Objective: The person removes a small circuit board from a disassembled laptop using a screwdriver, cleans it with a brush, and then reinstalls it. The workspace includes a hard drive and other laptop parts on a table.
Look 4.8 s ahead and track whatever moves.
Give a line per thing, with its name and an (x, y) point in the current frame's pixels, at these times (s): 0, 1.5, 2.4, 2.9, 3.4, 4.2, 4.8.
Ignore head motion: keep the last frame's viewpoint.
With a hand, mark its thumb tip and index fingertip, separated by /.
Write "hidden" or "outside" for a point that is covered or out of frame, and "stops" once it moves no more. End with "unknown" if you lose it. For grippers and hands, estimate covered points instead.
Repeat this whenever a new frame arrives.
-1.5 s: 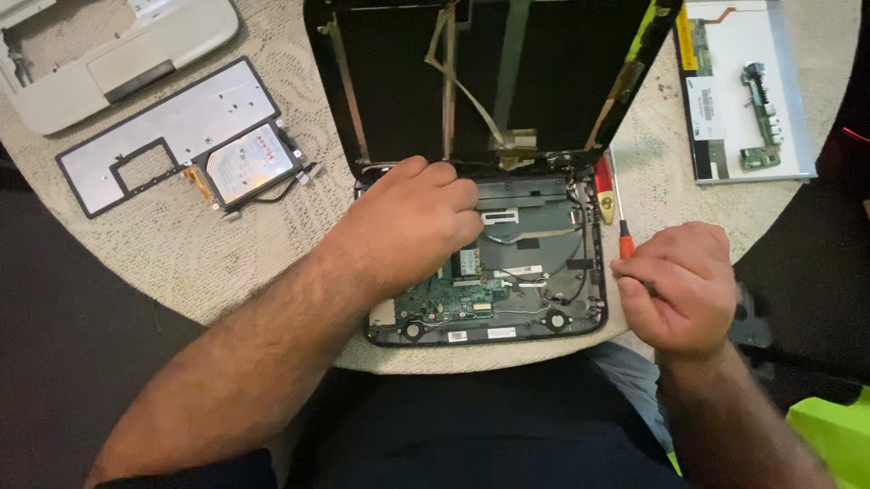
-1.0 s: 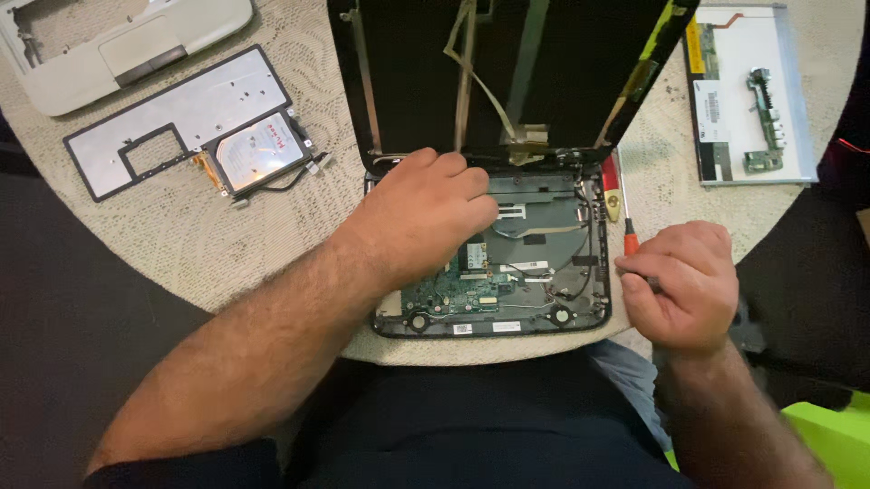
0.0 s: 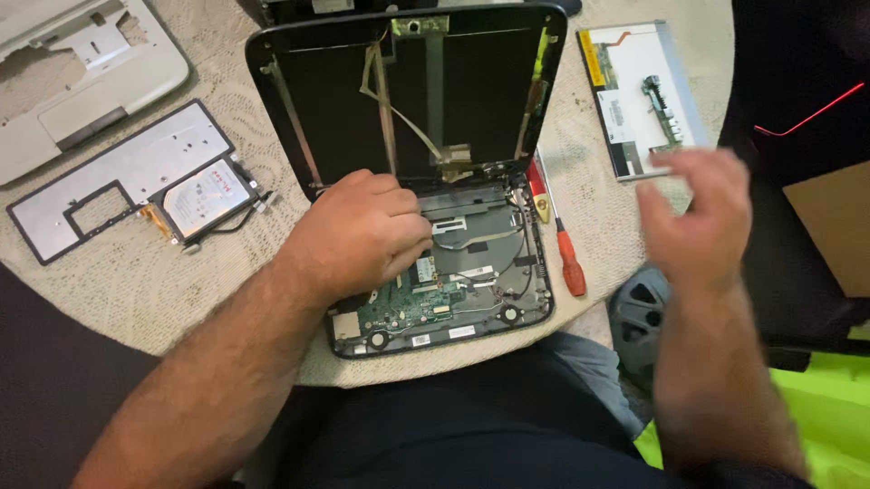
small green circuit board: (662, 114) (472, 196) (471, 175) (457, 192) (456, 188) (497, 218) (482, 236)
red-handled paintbrush: (537, 185) (537, 185) (535, 173) (549, 131) (583, 106) (650, 294) (628, 284)
left hand: (429, 238)/(403, 243) (475, 211)/(493, 175) (457, 199)/(484, 184) (462, 211)/(491, 193) (463, 206)/(498, 186) (484, 252)/(510, 187) (479, 252)/(512, 199)
right hand: (651, 180)/(653, 161) (507, 310)/(534, 233) (540, 191)/(545, 171) (551, 178)/(556, 173) (578, 145)/(579, 134) (649, 314)/(664, 291) (594, 295)/(606, 282)

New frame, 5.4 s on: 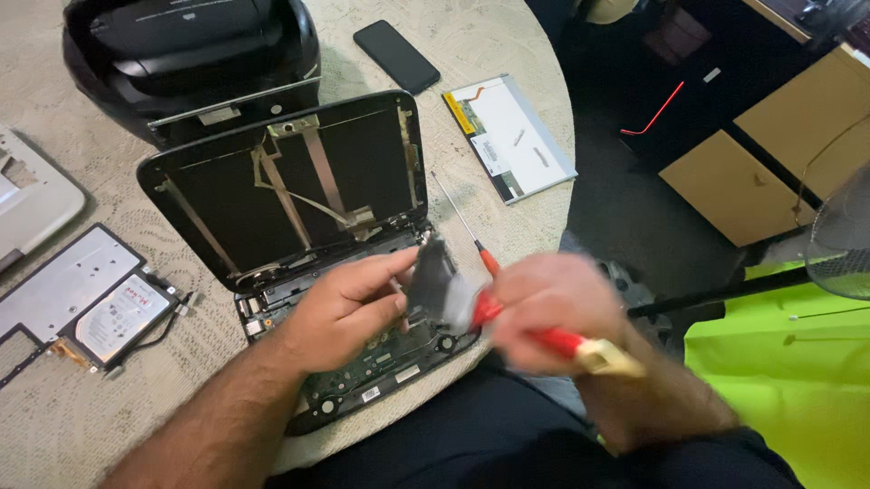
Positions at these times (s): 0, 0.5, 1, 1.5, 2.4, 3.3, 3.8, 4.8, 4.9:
small green circuit board: (412, 288) (409, 284) (409, 272) (408, 279) (395, 265) (384, 252) (378, 244) (353, 237) (355, 238)
red-handled paintbrush: (517, 323) (527, 287) (479, 352) (506, 294) (483, 293) (441, 345) (468, 339) (461, 322) (431, 360)
left hand: (402, 302)/(423, 251) (398, 308)/(422, 256) (386, 294)/(409, 249) (386, 291)/(409, 241) (351, 277)/(391, 228) (337, 283)/(406, 227) (328, 281)/(388, 219) (304, 275)/(363, 212) (300, 271)/(363, 214)
right hand: (486, 338)/(495, 339) (504, 304)/(509, 291) (453, 364)/(463, 349) (491, 301)/(497, 299) (473, 295)/(484, 284) (439, 353)/(444, 339) (441, 339)/(457, 342) (443, 308)/(451, 320) (408, 374)/(421, 361)

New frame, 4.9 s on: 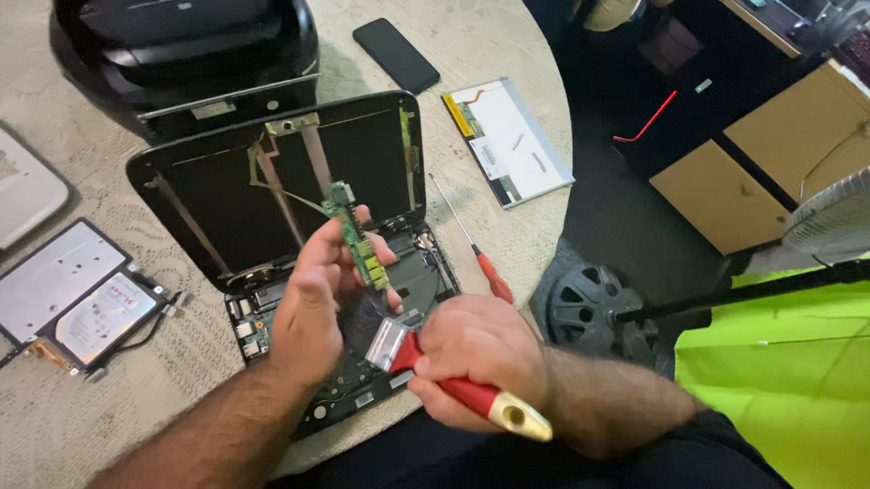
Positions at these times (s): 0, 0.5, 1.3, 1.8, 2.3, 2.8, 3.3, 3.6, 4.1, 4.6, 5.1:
small green circuit board: (357, 242) (354, 239) (353, 236) (362, 240) (401, 276) (413, 304) (424, 296) (431, 308) (428, 306) (426, 298) (416, 282)
red-handled paintbrush: (438, 371) (470, 339) (466, 342) (468, 371) (514, 303) (519, 322) (522, 357) (546, 316) (549, 276) (559, 331) (549, 336)
left hand: (302, 275)/(364, 217) (315, 273)/(356, 205) (308, 273)/(365, 207) (332, 263)/(371, 211) (391, 289)/(416, 244) (395, 326)/(431, 276) (388, 335)/(433, 288) (411, 354)/(440, 310) (406, 341)/(432, 300) (418, 344)/(450, 299) (410, 320)/(426, 267)
right hand: (411, 384)/(424, 371) (445, 348)/(453, 342) (449, 360)/(453, 342) (442, 387)/(451, 381) (493, 308)/(494, 295) (492, 322)/(506, 331) (491, 365)/(490, 357) (519, 325)/(517, 316) (524, 266)/(531, 266) (538, 334)/(542, 340) (524, 351)/(520, 339)

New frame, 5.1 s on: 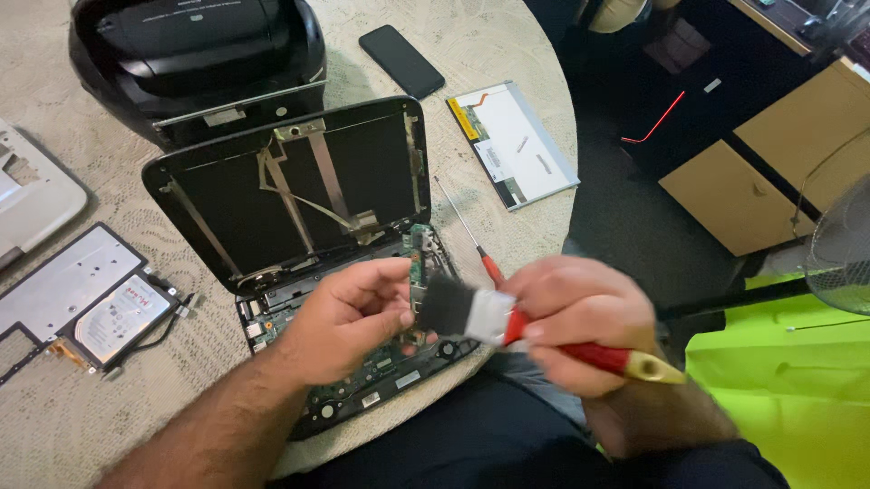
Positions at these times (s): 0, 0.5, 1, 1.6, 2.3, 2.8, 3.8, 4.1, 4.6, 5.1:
small green circuit board: (417, 283) (427, 292) (431, 361) (444, 326) (453, 301) (443, 251) (432, 265) (437, 250) (444, 275) (427, 269)
red-handled paintbrush: (546, 334) (554, 293) (478, 327) (498, 294) (542, 253) (516, 315) (550, 288) (518, 322) (531, 341) (526, 364)
left hand: (412, 320)/(427, 267) (408, 321)/(426, 266) (417, 353)/(441, 359) (409, 383)/(451, 309) (416, 358)/(444, 281) (420, 322)/(423, 243) (416, 330)/(425, 259) (413, 331)/(421, 255) (422, 347)/(431, 261) (417, 333)/(416, 271)
right hand: (521, 350)/(518, 337) (560, 348)/(541, 304) (473, 350)/(472, 353) (471, 313)/(487, 315) (510, 282)/(524, 273) (493, 332)/(491, 309) (519, 280)/(528, 275) (495, 327)/(506, 328) (511, 359)/(500, 351) (497, 375)/(489, 374)

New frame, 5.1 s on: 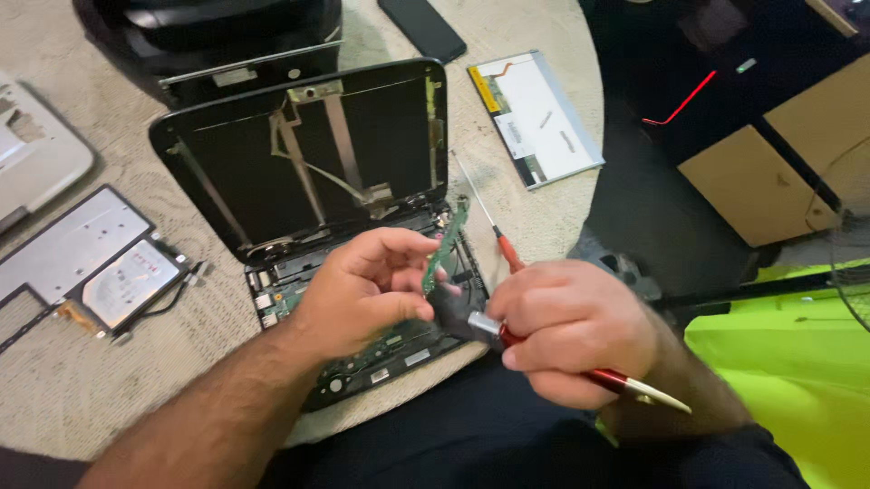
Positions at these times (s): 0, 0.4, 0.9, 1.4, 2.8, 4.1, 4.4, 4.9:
small green circuit board: (444, 247) (443, 243) (460, 246) (457, 241) (461, 261) (452, 313) (450, 292) (460, 306)
red-handled paintbrush: (551, 353) (563, 328) (588, 340) (578, 354) (615, 248) (503, 268) (587, 295) (573, 390)
left hand: (431, 314)/(432, 250) (436, 318)/(433, 251) (437, 309)/(443, 248) (433, 305)/(434, 241) (437, 325)/(444, 284) (428, 368)/(449, 298) (431, 354)/(450, 242) (435, 370)/(462, 267)
right hand: (520, 363)/(509, 361) (529, 335)/(530, 331) (553, 351)/(546, 349) (551, 367)/(534, 365) (601, 281)/(606, 240) (468, 305)/(481, 287) (574, 320)/(574, 279) (540, 415)/(534, 397)

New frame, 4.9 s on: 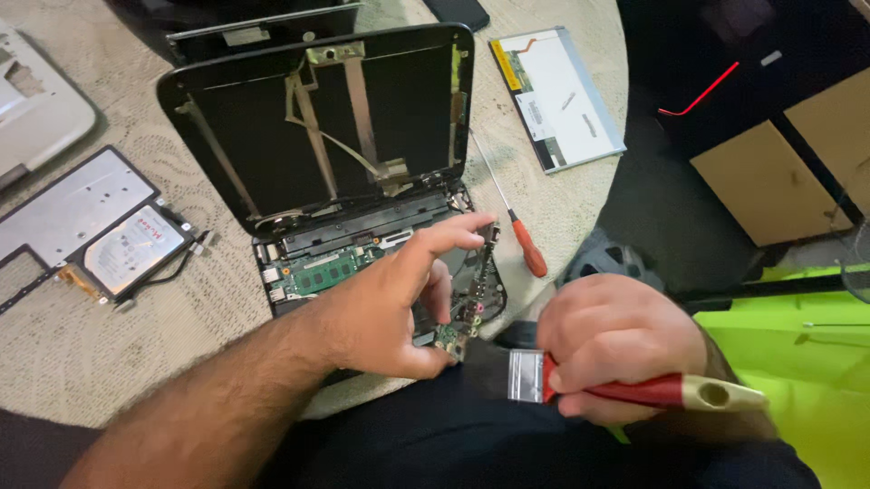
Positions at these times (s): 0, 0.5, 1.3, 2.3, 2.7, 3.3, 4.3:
small green circuit board: (477, 291) (474, 286) (479, 302) (481, 300) (476, 285) (465, 256) (453, 260)
red-handled paintbrush: (598, 383) (609, 311) (632, 340) (621, 353) (624, 349) (614, 343) (600, 350)
left hand: (447, 354)/(482, 250) (444, 346)/(483, 245) (448, 363)/(500, 254) (451, 363)/(496, 227) (447, 357)/(481, 216) (464, 334)/(466, 219) (443, 340)/(462, 221)
right hand: (563, 407)/(555, 387) (569, 313)/(583, 304) (586, 344)/(600, 333) (585, 374)/(592, 364) (579, 350)/(607, 352) (579, 356)/(585, 345) (580, 366)/(573, 361)

